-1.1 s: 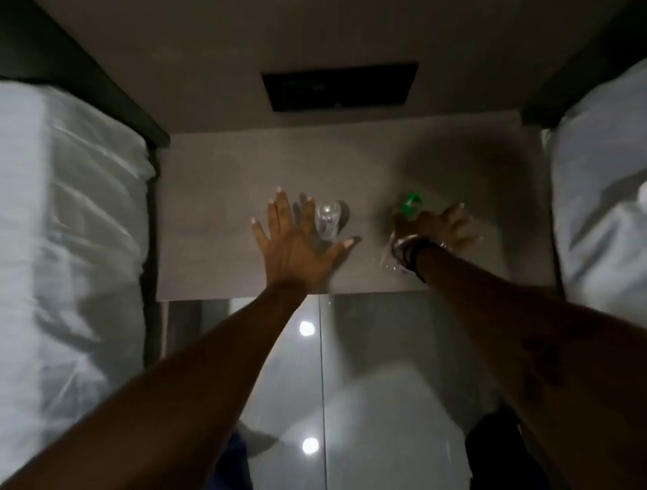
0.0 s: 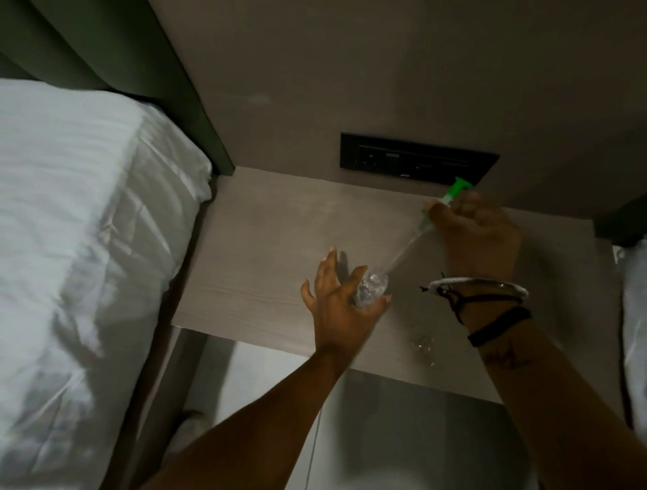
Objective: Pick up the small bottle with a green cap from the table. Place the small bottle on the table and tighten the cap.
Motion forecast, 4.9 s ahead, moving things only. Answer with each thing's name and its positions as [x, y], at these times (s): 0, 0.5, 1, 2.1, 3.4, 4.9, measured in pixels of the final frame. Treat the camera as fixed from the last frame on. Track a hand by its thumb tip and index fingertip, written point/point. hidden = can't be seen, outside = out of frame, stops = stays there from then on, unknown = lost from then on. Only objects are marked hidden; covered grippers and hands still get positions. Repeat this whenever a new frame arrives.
green pump cap with tube: [454, 192] [384, 265] stops
left hand: [392, 294]/[371, 270] [388, 293]/[373, 266] [365, 284]/[369, 265] [379, 289]/[374, 262] [385, 289]/[376, 257] [378, 292]/[375, 268]
right hand: [427, 201]/[433, 213] [373, 282]/[383, 267] [348, 294]/[382, 255] [358, 287]/[376, 247] [382, 279]/[385, 261] [375, 276]/[383, 262]

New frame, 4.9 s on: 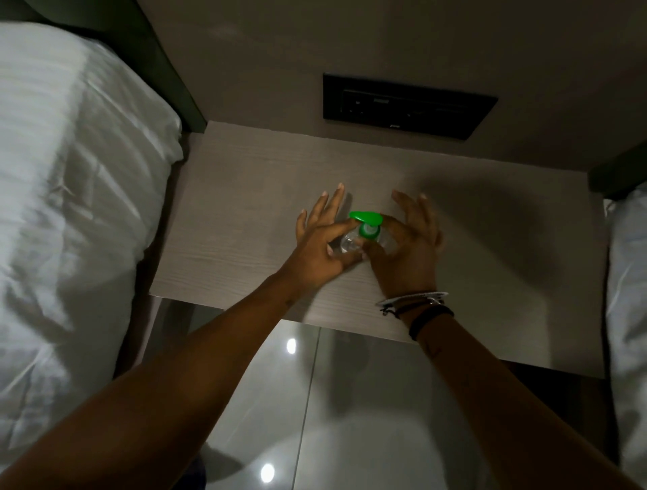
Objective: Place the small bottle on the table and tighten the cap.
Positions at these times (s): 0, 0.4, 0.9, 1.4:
small clear plastic bottle: [356, 241] [357, 242] [357, 241] [369, 242]
green pump cap with tube: [369, 223] [368, 223] [373, 231] [385, 227]
left hand: [366, 254]/[362, 229] [360, 252]/[367, 217] [357, 253]/[371, 219] [363, 252]/[377, 219]
right hand: [361, 236]/[370, 221] [367, 224]/[357, 215] [374, 234]/[354, 231] [384, 243]/[364, 240]

